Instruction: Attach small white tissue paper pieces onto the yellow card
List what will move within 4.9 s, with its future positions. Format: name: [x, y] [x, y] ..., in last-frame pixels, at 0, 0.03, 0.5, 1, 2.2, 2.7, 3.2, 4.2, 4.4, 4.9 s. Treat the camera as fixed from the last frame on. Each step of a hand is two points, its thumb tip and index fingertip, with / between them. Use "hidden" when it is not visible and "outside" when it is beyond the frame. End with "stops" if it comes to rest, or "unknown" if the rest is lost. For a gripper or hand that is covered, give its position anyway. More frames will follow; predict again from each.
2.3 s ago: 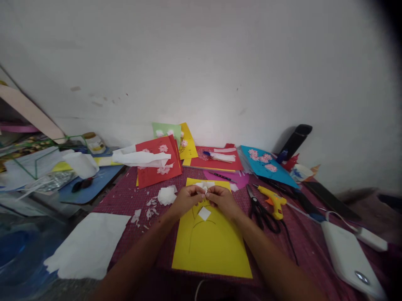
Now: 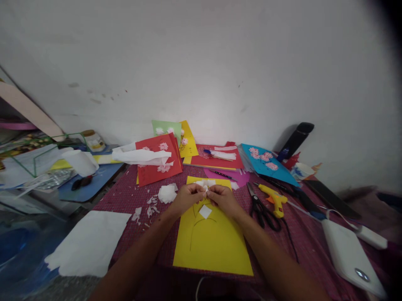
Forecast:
small white tissue paper piece: [206, 191] [206, 191] [205, 190] [205, 191] [193, 186] [194, 187] [191, 190] [197, 187] stops
left hand: [206, 194]/[205, 193] [206, 195]/[205, 193] [204, 191]/[203, 192] [190, 180]/[187, 181] [191, 184]/[190, 186] [191, 184]/[190, 185] [162, 170]/[160, 170] [197, 186]/[198, 189] stops
right hand: [208, 193]/[210, 198] [208, 192]/[209, 198] [208, 192]/[209, 197] [211, 192]/[212, 197] [199, 184]/[199, 186] [198, 186]/[198, 188] [193, 188]/[195, 191] [201, 189]/[199, 189] [201, 189]/[200, 190] [201, 189]/[202, 192]

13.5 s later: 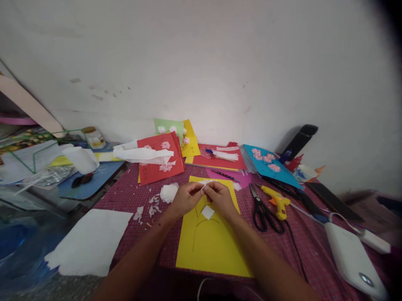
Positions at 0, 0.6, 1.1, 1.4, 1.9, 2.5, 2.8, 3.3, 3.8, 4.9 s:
left hand: [203, 191]/[207, 188] [201, 188]/[205, 187] [202, 188]/[206, 189] [202, 188]/[206, 189] [202, 189]/[205, 191] [201, 189]/[204, 192] [202, 190]/[204, 192] [202, 192]/[203, 188] [202, 188]/[202, 192] [201, 188]/[200, 193]

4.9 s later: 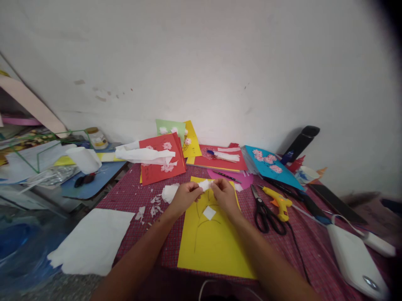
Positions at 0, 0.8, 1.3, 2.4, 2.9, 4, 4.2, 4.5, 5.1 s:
right hand: [211, 184]/[213, 188] [207, 189]/[204, 193] stops

